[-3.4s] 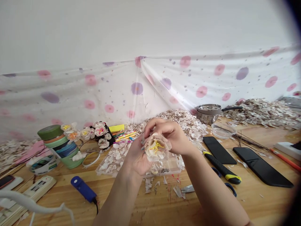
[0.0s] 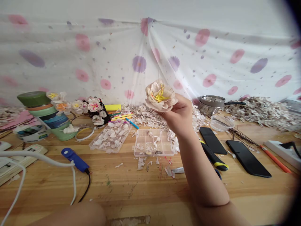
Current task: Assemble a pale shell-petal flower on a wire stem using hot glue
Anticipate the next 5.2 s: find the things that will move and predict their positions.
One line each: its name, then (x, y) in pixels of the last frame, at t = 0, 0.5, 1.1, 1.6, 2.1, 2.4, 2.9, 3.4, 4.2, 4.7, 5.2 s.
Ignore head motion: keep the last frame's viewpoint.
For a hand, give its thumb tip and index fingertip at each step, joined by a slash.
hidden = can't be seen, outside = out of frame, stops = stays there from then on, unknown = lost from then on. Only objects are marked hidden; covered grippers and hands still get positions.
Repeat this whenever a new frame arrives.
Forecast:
pale shell flower on wire stem: (160, 97) (162, 99) (150, 105) (143, 114) (146, 119) (145, 116) (147, 109) (151, 111) (90, 94) (87, 90) (84, 85)
right hand: (151, 106)/(151, 105) (153, 105)/(153, 110) (145, 107)/(145, 110) (141, 115)/(137, 112) (143, 113)/(142, 116) (143, 109)/(140, 114) (142, 108)/(138, 110) (145, 105)/(143, 109) (135, 111)/(138, 116) (120, 130)/(122, 129) (125, 127)/(126, 125)

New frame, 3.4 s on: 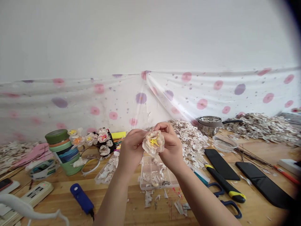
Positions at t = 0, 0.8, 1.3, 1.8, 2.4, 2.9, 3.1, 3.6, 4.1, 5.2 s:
pale shell flower on wire stem: (153, 143) (107, 133) (106, 130) (105, 127) (111, 127) (109, 131) (113, 131) (107, 116) (119, 119) (145, 144)
pale shell petal: hidden hidden hidden hidden hidden hidden hidden (130, 144) (135, 142) (149, 128)
left hand: (148, 139)/(151, 142) (115, 136)/(118, 140) unknown
right hand: (148, 139)/(147, 143) (141, 142)/(143, 146) (126, 160)/(127, 158) (130, 156)/(131, 153) (123, 159)/(123, 156) (120, 166)/(121, 162) (120, 165)/(121, 161) (132, 146)/(132, 146) (140, 142)/(137, 135) (151, 125)/(151, 128)

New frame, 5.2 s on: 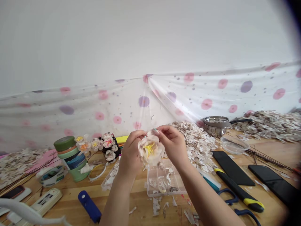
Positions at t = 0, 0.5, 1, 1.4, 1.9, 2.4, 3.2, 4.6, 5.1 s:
pale shell flower on wire stem: (150, 149) (142, 155) (143, 168) (139, 173) (142, 168) (147, 164) (150, 159) (147, 160) (148, 158)
pale shell petal: (153, 133) (155, 140) (154, 141) (149, 149) (149, 155) (150, 148) hidden hidden hidden
left hand: (146, 143)/(146, 143) (152, 149)/(150, 144) (140, 151)/(144, 162) (145, 144)/(136, 159) (147, 144)/(136, 157) (151, 145)/(140, 156) (149, 144)/(143, 157) (145, 139)/(138, 153) unknown
right hand: (155, 131)/(156, 133) (158, 139)/(156, 138) (159, 142)/(157, 143) (153, 151)/(152, 151) (151, 155)/(145, 156) (152, 150)/(147, 159) (153, 144)/(145, 147) (161, 142)/(153, 131) (160, 145)/(151, 133)

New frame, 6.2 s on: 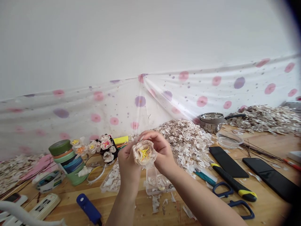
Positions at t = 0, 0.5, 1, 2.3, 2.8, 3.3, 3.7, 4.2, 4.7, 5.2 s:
pale shell flower on wire stem: (144, 154) (138, 151) (143, 153) (151, 151) (150, 151) (151, 154) (152, 152) (151, 153) (153, 154) (158, 144)
left hand: (142, 142)/(140, 153) (135, 141)/(135, 150) (138, 137)/(141, 144) (138, 150)/(135, 145) (139, 152)/(135, 145) (130, 143)/(134, 145) (142, 149)/(141, 144) (140, 150)/(139, 145) (139, 149)/(140, 147) (148, 144)/(145, 139)
right hand: (141, 149)/(143, 142) (135, 160)/(129, 153) (137, 162)/(134, 159) (152, 158)/(155, 159) (150, 158)/(158, 159) (153, 158)/(159, 158) (152, 156)/(156, 157) (153, 161)/(155, 160) (155, 160)/(161, 159) (159, 140)/(157, 146)

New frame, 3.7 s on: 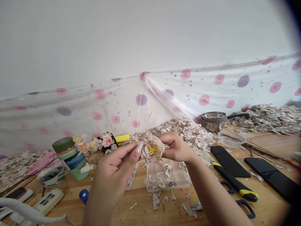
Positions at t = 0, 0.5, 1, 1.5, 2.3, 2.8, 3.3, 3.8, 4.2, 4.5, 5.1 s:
pale shell flower on wire stem: (152, 150) (151, 151) (154, 152) (158, 142) (147, 131) (137, 128) (143, 130) (145, 132) (146, 130) (147, 130) (150, 133)
pale shell petal: hidden hidden hidden hidden hidden hidden (149, 129) (155, 131) (165, 123) (166, 127) (155, 132)
left hand: (142, 147)/(141, 142) (141, 147)/(139, 142) (139, 146)/(141, 144) (148, 141)/(146, 137) (158, 133)/(157, 130) (143, 131)/(146, 130) (147, 140)/(142, 146) (146, 141)/(146, 145) (146, 140)/(154, 138) (152, 140)/(158, 142) (152, 141)/(155, 145)
right hand: (153, 154)/(156, 154) (153, 158)/(156, 158) (156, 157)/(162, 157) (159, 138)/(158, 143) (157, 130)/(151, 129) (144, 138)/(140, 129) (151, 131)/(153, 120) (160, 131)/(164, 130) (172, 122)/(173, 116) (171, 125)/(171, 125) (156, 132)/(158, 132)

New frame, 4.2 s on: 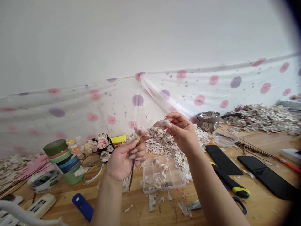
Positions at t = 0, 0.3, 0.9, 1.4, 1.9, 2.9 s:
pale shell flower on wire stem: (141, 132) (142, 132) (145, 134) (144, 134) (144, 133) (125, 129)
pale shell petal: (159, 124) (160, 128) (150, 133) (150, 133) (150, 134) hidden
left hand: (141, 141)/(149, 139) (146, 141)/(153, 143) (147, 142)/(149, 147) (146, 141)/(146, 152) (145, 137)/(145, 146) (123, 136)/(133, 144)
right hand: (166, 123)/(167, 117) (165, 126)/(166, 126) (151, 134)/(153, 133) (151, 134)/(153, 133) (152, 135)/(155, 134) (122, 203)/(120, 201)

